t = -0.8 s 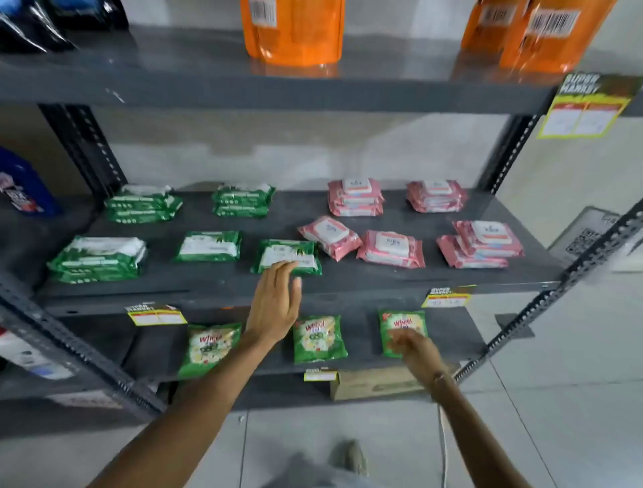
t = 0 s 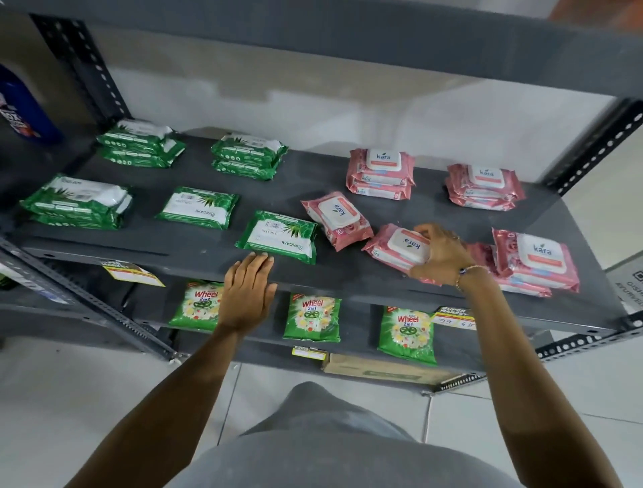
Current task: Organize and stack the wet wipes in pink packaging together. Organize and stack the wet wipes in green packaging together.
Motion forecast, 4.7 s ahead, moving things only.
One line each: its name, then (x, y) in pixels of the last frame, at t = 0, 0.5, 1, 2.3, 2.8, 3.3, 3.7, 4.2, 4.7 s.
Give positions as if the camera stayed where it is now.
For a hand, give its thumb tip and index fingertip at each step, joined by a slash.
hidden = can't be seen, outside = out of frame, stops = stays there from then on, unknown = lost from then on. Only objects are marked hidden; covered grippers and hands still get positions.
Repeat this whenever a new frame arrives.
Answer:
pink wet wipes pack: (404, 250) (341, 200) (339, 202) (377, 224) (390, 231) (391, 233) stops
pink wet wipes pack: (338, 219) (338, 219) (345, 230) (380, 251) (386, 261) (387, 262) (381, 259) stops
green wet wipes pack: (280, 236) (280, 236) (280, 236) (280, 236) (280, 236) (280, 236) (280, 236) (278, 237) (186, 186)
left hand: (271, 275)/(266, 262) (271, 275)/(265, 257) (319, 203)/(313, 200) (362, 222)/(354, 238) (371, 230)/(372, 244) (376, 227)/(363, 244) (210, 224)/(208, 218) (153, 272)/(141, 246) (140, 258)/(140, 241)
right hand: (408, 273)/(415, 235) (337, 217)/(356, 199) (359, 182)/(364, 192) (394, 213)/(397, 235) (412, 224)/(411, 254) (413, 224)/(410, 252) (364, 201)/(356, 199) (269, 258)/(275, 208) (176, 204)/(182, 156)

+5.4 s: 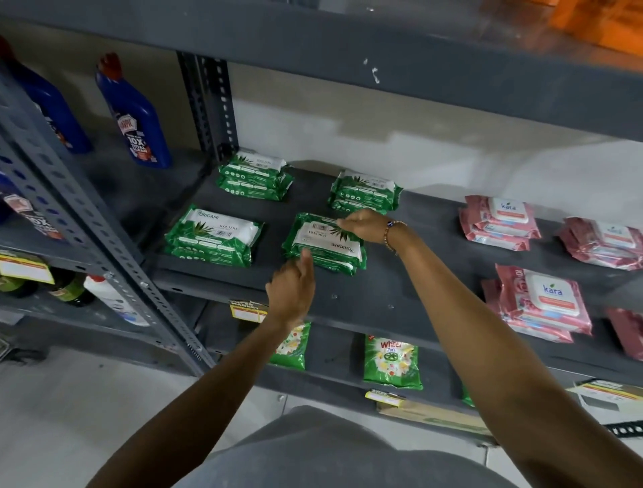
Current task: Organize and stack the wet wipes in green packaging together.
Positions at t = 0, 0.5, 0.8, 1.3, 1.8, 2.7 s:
green wet wipes pack: (328, 238) (330, 245) (328, 248) (350, 253) (353, 255) (352, 259)
green wet wipes pack: (325, 260) (337, 267) (337, 270) (347, 278) (348, 280) (353, 283)
left hand: (306, 248)/(308, 273) (312, 226)/(298, 233) (313, 250)/(311, 271) (330, 231)/(313, 248) (336, 234)/(314, 251) (378, 242)/(362, 226)
right hand: (335, 223)/(341, 233) (344, 236)/(391, 208) (340, 229)/(362, 245) (376, 243)/(380, 266) (375, 253)/(380, 270) (540, 270)/(524, 273)

